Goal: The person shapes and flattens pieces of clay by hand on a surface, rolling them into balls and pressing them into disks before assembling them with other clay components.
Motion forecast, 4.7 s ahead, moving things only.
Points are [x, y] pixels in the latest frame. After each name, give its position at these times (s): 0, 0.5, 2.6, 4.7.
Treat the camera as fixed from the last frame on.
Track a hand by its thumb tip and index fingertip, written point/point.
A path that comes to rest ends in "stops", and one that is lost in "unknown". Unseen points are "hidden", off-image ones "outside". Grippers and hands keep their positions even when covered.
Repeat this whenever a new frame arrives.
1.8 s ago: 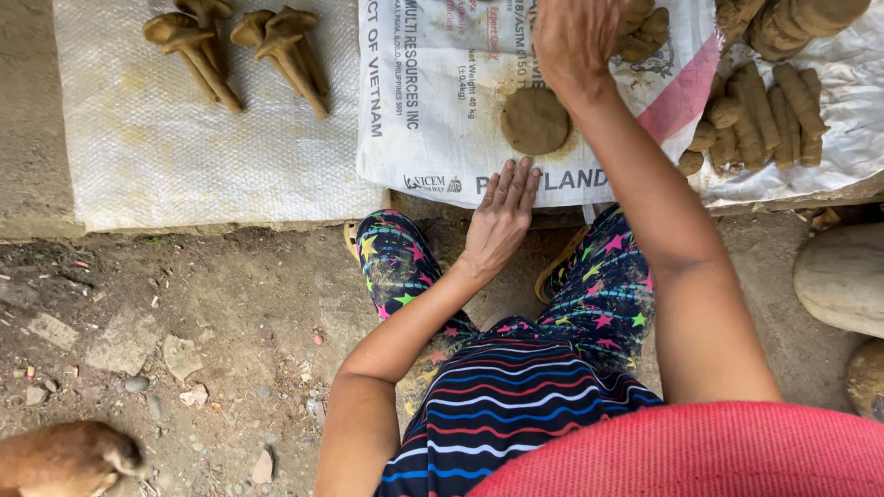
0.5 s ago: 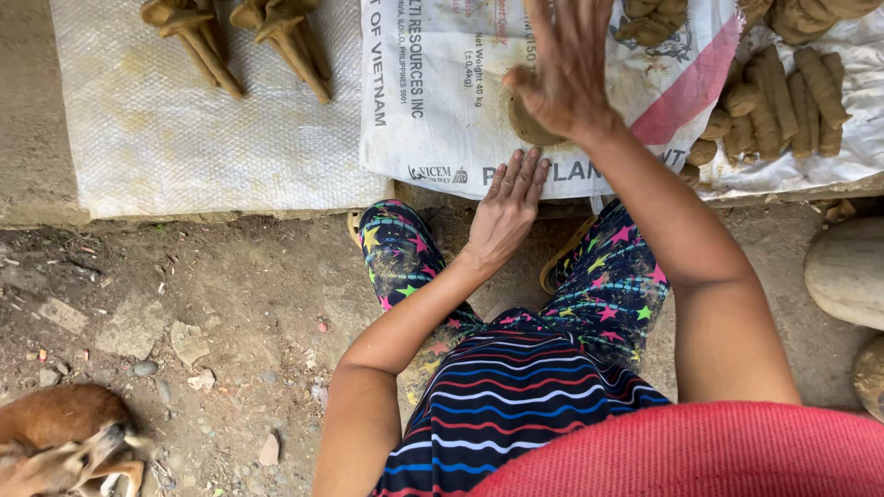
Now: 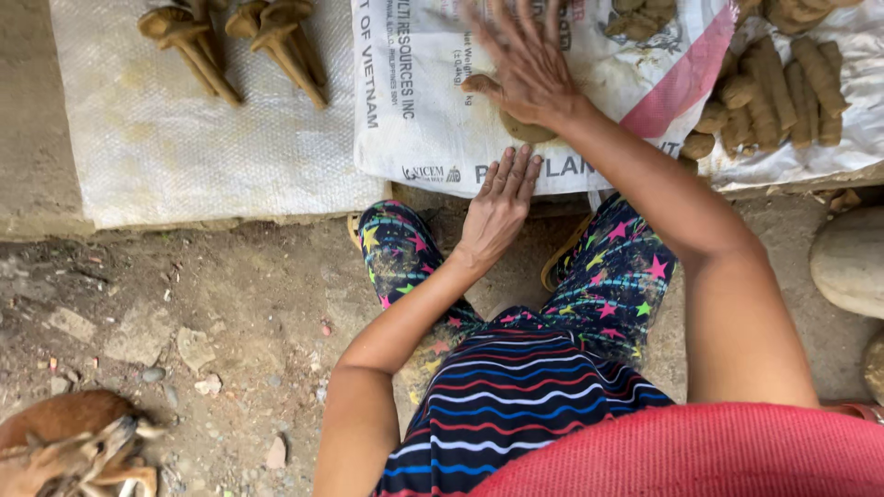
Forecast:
left hand: [517, 192]/[530, 154] [512, 200]/[518, 161] [528, 206]/[534, 157] [527, 202]/[537, 156]
right hand: [456, 87]/[462, 6] [509, 146]/[510, 93] [492, 93]/[509, 31] unknown

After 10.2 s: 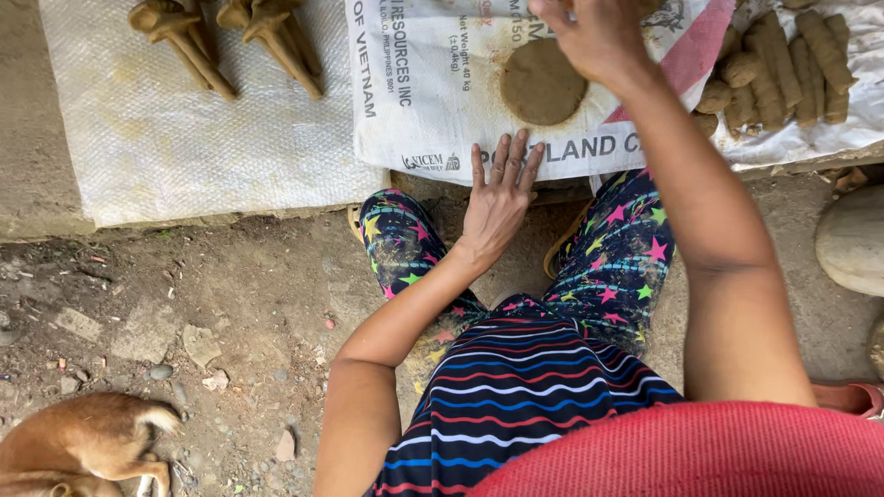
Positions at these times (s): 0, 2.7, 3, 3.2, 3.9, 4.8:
round brown clay disk: [543, 81] hidden [536, 76] [534, 76] [548, 88] [532, 140]
left hand: [518, 185]/[537, 143] [526, 186]/[537, 142] [520, 186]/[535, 143] [526, 184]/[536, 140] [542, 167]/[531, 129] [474, 111]/[535, 92]

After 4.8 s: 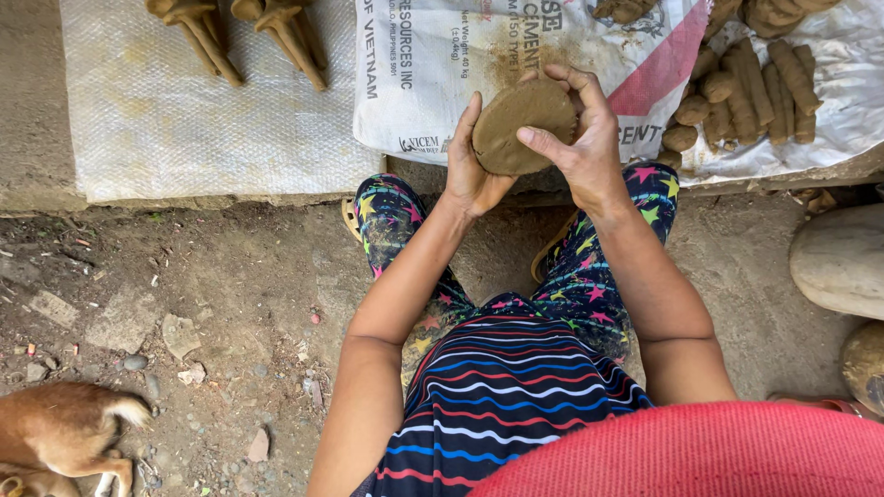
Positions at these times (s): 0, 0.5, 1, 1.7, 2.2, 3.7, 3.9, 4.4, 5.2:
round brown clay disk: [524, 127] [528, 135] [531, 137] [529, 141] [529, 146] [523, 157] [521, 154] [519, 152] [505, 161]
left hand: [471, 98]/[528, 85] [482, 111]/[531, 94] [484, 113]/[531, 100] [481, 121]/[527, 104] [483, 127]/[528, 105] [481, 140]/[522, 116] [477, 137]/[519, 111] [473, 139]/[516, 105] [449, 140]/[503, 110]
right hand: [518, 134]/[549, 69] [519, 135]/[547, 82] [514, 147]/[545, 82] [500, 163]/[550, 86] [520, 153]/[546, 97] [518, 145]/[538, 119] [509, 148]/[533, 114] [536, 124]/[542, 108] [538, 169]/[562, 126]

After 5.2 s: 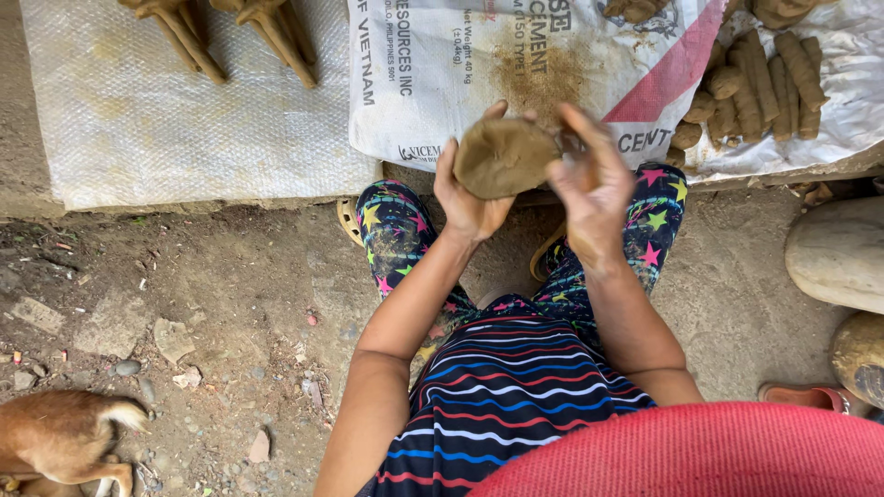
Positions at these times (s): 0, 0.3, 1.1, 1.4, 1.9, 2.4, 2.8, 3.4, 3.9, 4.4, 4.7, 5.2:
round brown clay disk: [506, 157] [518, 191] [513, 130] [522, 127] [537, 158] [541, 182] [542, 193] [550, 207] [554, 176] stops
left hand: [446, 136]/[503, 103] [492, 225]/[531, 169] [446, 114]/[489, 74] [513, 123]/[516, 102] [535, 158]/[542, 140] [541, 186]/[545, 150] [545, 198]/[547, 157] [555, 215]/[557, 172] [506, 147]/[542, 133] [506, 153]/[547, 138] stops
right hand: [542, 167]/[566, 121] [529, 238]/[568, 138] [534, 141]/[544, 100] [567, 140]/[565, 95] [542, 199]/[554, 113] [570, 218]/[562, 131] [582, 207]/[570, 147] [585, 144]/[584, 148] [549, 193]/[573, 178] [533, 177]/[586, 109] [536, 162]/[588, 108] [535, 180]/[591, 104]

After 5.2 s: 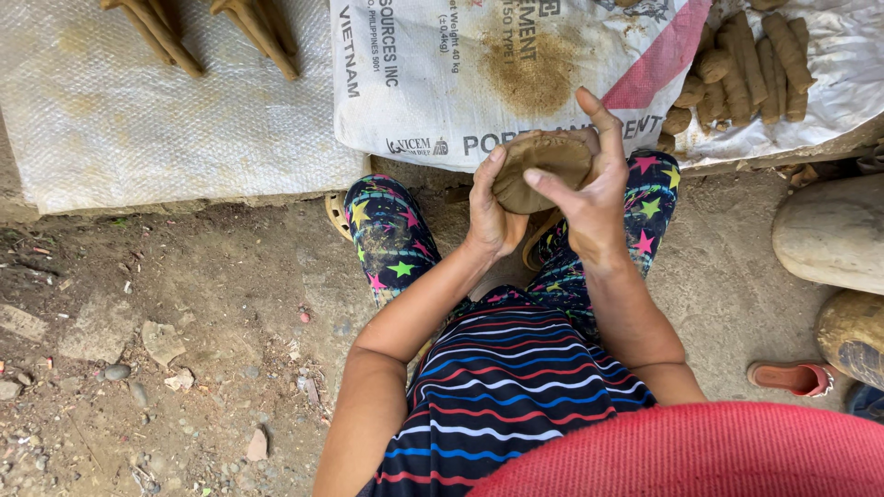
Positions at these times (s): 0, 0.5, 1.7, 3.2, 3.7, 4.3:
round brown clay disk: [541, 171] [539, 170] [539, 197] [522, 153] [516, 156] [521, 122]
left hand: [494, 151]/[535, 136] [493, 145]/[536, 132] [495, 158]/[545, 155] [464, 148]/[515, 129] [460, 147]/[510, 127] [465, 102]/[513, 82]
right hand: [528, 176]/[583, 98] [526, 166]/[580, 94] [577, 239]/[567, 151] [511, 211]/[572, 134] [547, 188]/[571, 144] [568, 113]/[559, 94]

